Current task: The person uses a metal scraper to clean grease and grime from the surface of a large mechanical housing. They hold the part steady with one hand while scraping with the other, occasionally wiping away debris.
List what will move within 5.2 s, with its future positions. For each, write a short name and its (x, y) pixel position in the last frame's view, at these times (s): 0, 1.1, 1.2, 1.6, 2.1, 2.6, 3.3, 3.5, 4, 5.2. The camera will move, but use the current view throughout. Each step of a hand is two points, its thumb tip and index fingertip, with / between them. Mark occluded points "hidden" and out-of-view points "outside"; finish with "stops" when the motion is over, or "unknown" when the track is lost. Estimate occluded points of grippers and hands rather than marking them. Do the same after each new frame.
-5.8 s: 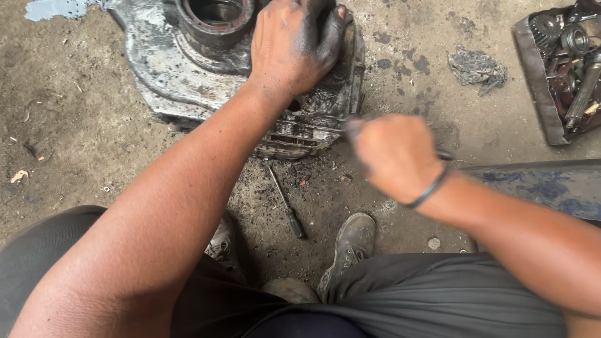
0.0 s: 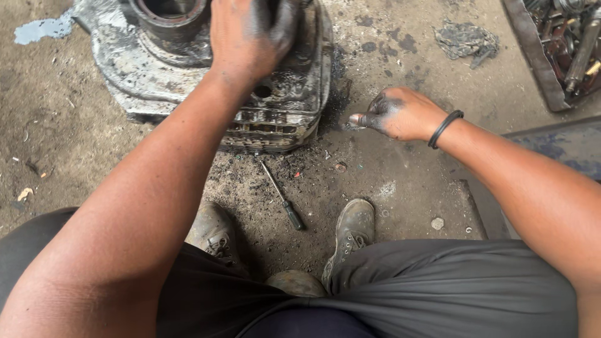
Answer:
metal scraper with a dark handle: hidden (341, 97) (327, 123) (333, 136) (350, 54) (386, 91) (382, 96) (358, 98) (336, 87) (354, 64)
left hand: outside (285, 3)/outside (290, 1)/outside (289, 3)/(286, 1) outside (311, 30)/(299, 28) (307, 102)/(315, 92) (302, 101)/(313, 91) (299, 106)/(308, 89) (289, 110)/(308, 88)
right hand: (360, 122)/(387, 124) (332, 99)/(338, 110) (320, 116)/(328, 125) (325, 144)/(333, 150) (358, 72)/(362, 79) (358, 105)/(361, 108) (355, 115)/(358, 109) (366, 117)/(372, 97) (333, 98)/(332, 86) (360, 51)/(351, 61)

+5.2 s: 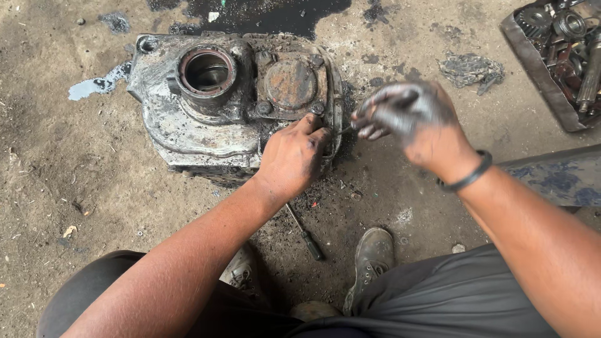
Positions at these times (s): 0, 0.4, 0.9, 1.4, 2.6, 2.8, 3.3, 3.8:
metal scraper with a dark handle: (368, 115) (376, 112) (361, 122) (373, 118) (366, 123) (364, 115) (351, 115) (349, 105)
left hand: (311, 153)/(327, 132) (311, 150)/(328, 133) (317, 153)/(328, 136) (316, 153)/(328, 132) (316, 154)/(325, 138) (318, 158)/(327, 132) (324, 162)/(327, 128) (321, 139)/(331, 122)
right hand: (373, 105)/(366, 111) (386, 95)/(377, 100) (379, 103)/(367, 111) (373, 118)/(362, 119) (373, 105)/(365, 111) (361, 118)/(360, 117) (344, 125)/(343, 122) (340, 109)/(336, 103)

